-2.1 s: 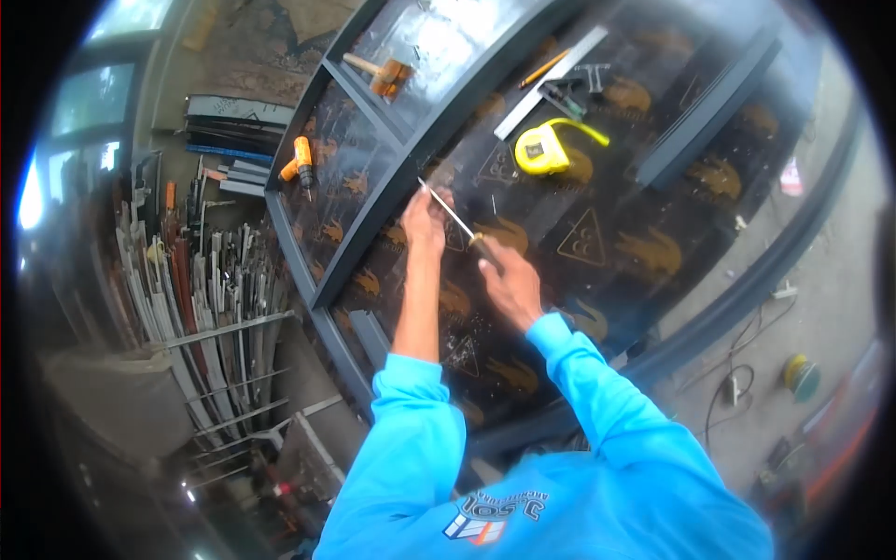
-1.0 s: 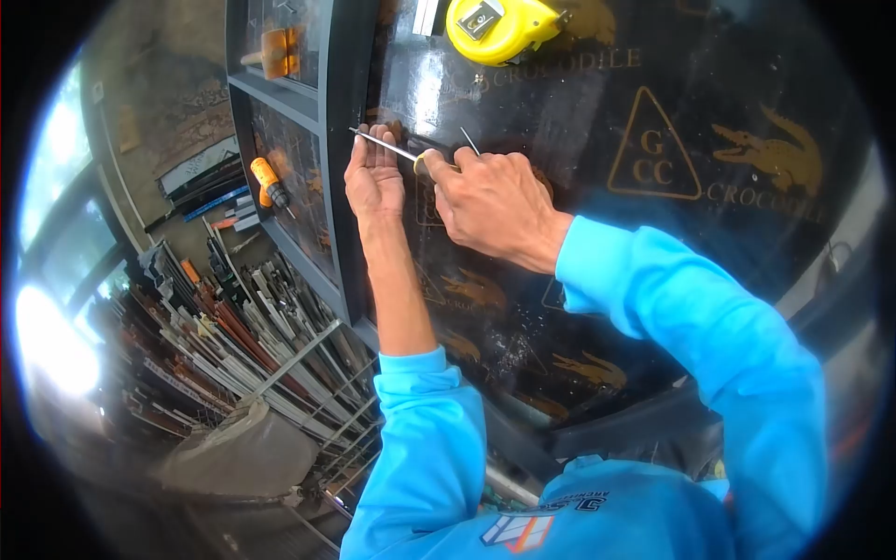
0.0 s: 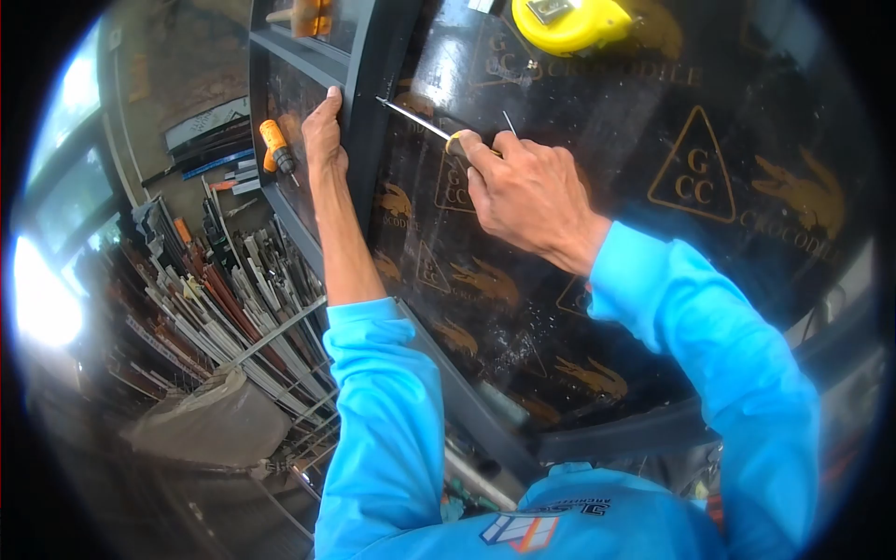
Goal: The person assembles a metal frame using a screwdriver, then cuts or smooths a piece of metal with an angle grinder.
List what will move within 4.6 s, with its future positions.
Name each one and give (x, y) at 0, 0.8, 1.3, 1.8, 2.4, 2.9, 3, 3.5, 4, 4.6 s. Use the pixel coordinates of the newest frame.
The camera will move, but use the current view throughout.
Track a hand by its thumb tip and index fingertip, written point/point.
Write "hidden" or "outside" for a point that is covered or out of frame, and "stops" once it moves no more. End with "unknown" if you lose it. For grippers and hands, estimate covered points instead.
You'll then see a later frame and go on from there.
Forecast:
small silver screw: (381, 99) (385, 104) (391, 108) (379, 105) (380, 114) (369, 121) (366, 120) (363, 107) (382, 97) (380, 97)
left hand: (335, 84)/(352, 90) (342, 80)/(355, 88) (335, 82)/(352, 87) (336, 84)/(353, 88) (336, 86)/(351, 88) (337, 85)/(350, 88) (336, 84)/(351, 89) (362, 124)/(389, 125) (379, 98)/(391, 102) (380, 99)/(385, 103)

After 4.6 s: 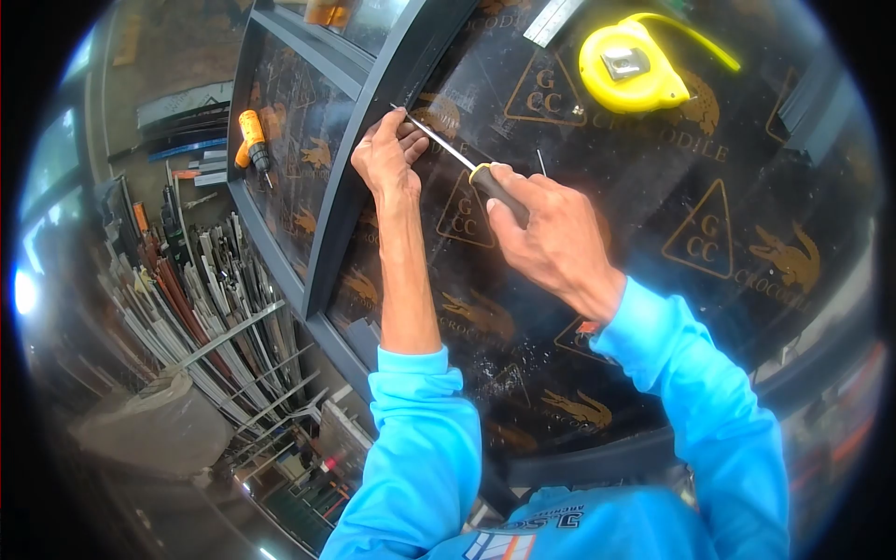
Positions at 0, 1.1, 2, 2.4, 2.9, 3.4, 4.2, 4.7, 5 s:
screwdriver with black and yellow handle: (480, 174) (476, 165) (469, 160) (466, 156) (460, 163) (448, 165) (443, 169) stops
small silver screw: (396, 106) (395, 107) (395, 107) (387, 104) (372, 109) (364, 116) (366, 112) (368, 112) (361, 115)
left hand: (398, 109)/(399, 114) (391, 108)/(395, 116) (389, 110)/(395, 113) (433, 132)/(448, 126) (428, 125)/(436, 121) (355, 56)/(369, 88) (354, 71)/(371, 98) (360, 73)/(373, 94) (347, 70)/(362, 93)
right hand: (502, 206)/(501, 168) (494, 204)/(494, 161) (486, 199)/(485, 158) (479, 197)/(490, 137) (493, 189)/(498, 179) (486, 193)/(496, 150) (449, 177)/(462, 178) (448, 167)/(452, 175) (453, 197)/(459, 160)

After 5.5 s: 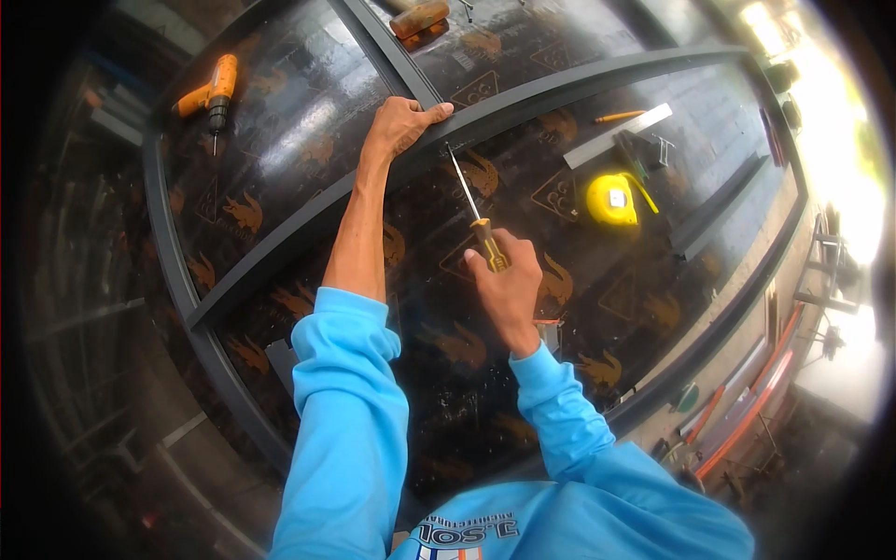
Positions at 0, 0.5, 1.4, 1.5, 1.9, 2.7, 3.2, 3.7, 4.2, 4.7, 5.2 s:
screwdriver with black and yellow handle: (480, 225) (489, 221) (501, 216) (494, 217) (496, 214) (494, 215) (502, 208) (494, 219) (500, 227) (494, 211) (560, 257)
left hand: (455, 109)/(429, 129) (456, 116)/(433, 129) (421, 72)/(388, 75) (422, 73)/(386, 74) (421, 76)/(382, 74) (425, 78)/(380, 69) (416, 79)/(382, 63) (420, 125)/(416, 89) (430, 109)/(419, 83) (427, 119)/(418, 82) (443, 142)/(449, 108)
right hand: (476, 253)/(500, 231) (505, 230)/(499, 225) (504, 238)/(517, 217) (500, 236)/(507, 217) (498, 238)/(509, 220) (490, 234)/(506, 210) (508, 229)/(510, 214) (493, 241)/(504, 211) (492, 242)/(506, 226) (505, 206)/(488, 216) (574, 270)/(555, 278)

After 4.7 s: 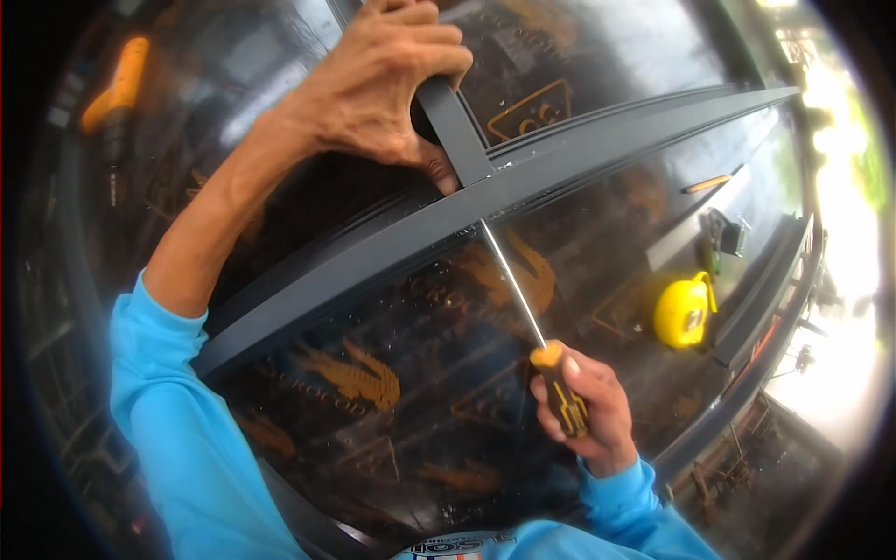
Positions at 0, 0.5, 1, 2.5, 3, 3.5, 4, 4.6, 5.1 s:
screwdriver with black and yellow handle: (547, 356) (632, 450) (752, 408) (678, 398) (734, 353) (741, 318) (739, 307) (755, 359) (600, 478)
small gray metal offcut: (598, 451) (598, 451) (598, 451) (598, 451) (609, 442) outside (768, 150) (758, 356) (758, 356)
small silver screw: hidden hidden hidden hidden hidden hidden hidden (663, 390) (512, 426)
left hand: (442, 167)/(433, 90) (478, 235)/(497, 162) (492, 241)/(471, 95) (539, 408)/(506, 389) (584, 450)/(572, 450) outside (740, 142)/(729, 115) (670, 392)/(652, 377) (515, 428)/(514, 404)
right hand: (570, 359)/(533, 352) (643, 465)/(614, 460) (728, 443)/(722, 422) (682, 418)/(696, 390) (747, 347)/(751, 331) (745, 321)/(753, 298) (742, 315)/(756, 293) (742, 380)/(759, 361) (612, 495)/(612, 460)

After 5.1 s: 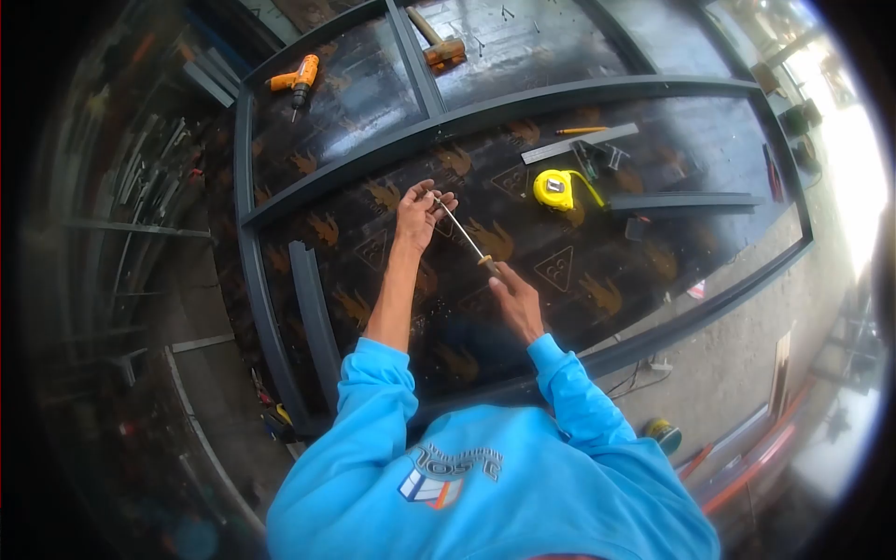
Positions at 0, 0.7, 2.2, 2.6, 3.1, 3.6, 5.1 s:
screwdriver with black and yellow handle: (486, 262) (477, 234) (472, 191) (470, 188) (468, 190) stops
small silver screw: (433, 195) (438, 164) (442, 130) (442, 129) (444, 123) (444, 123) hidden
left hand: (432, 192)/(434, 182) (443, 167)/(442, 158) (440, 129)/(444, 129) (440, 127)/(445, 129) (442, 134)/(450, 135) (438, 95)/(415, 98) (446, 143)/(446, 133)
right hand: (495, 281)/(500, 263) (482, 250)/(491, 236) (471, 211)/(483, 194) (469, 209)/(482, 192) (469, 208)/(475, 200) (485, 202)/(470, 201) (477, 198)/(464, 201)

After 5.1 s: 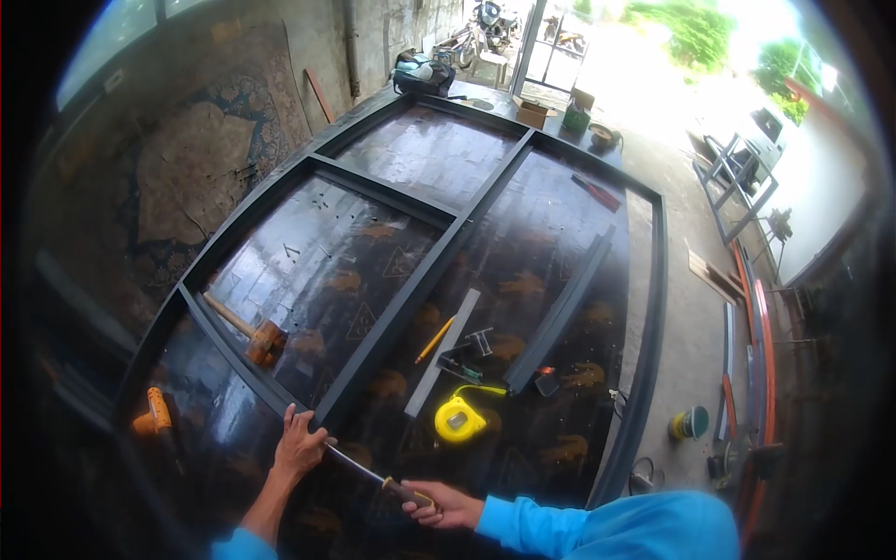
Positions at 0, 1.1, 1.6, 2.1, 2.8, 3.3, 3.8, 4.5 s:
right hand: (402, 483)/(393, 489) (416, 498)/(405, 501) (403, 494)/(402, 489) (406, 484)/(404, 509) (409, 493)/(409, 481) (403, 488)/(402, 476) (403, 489)/(402, 474) (399, 491)/(393, 491)

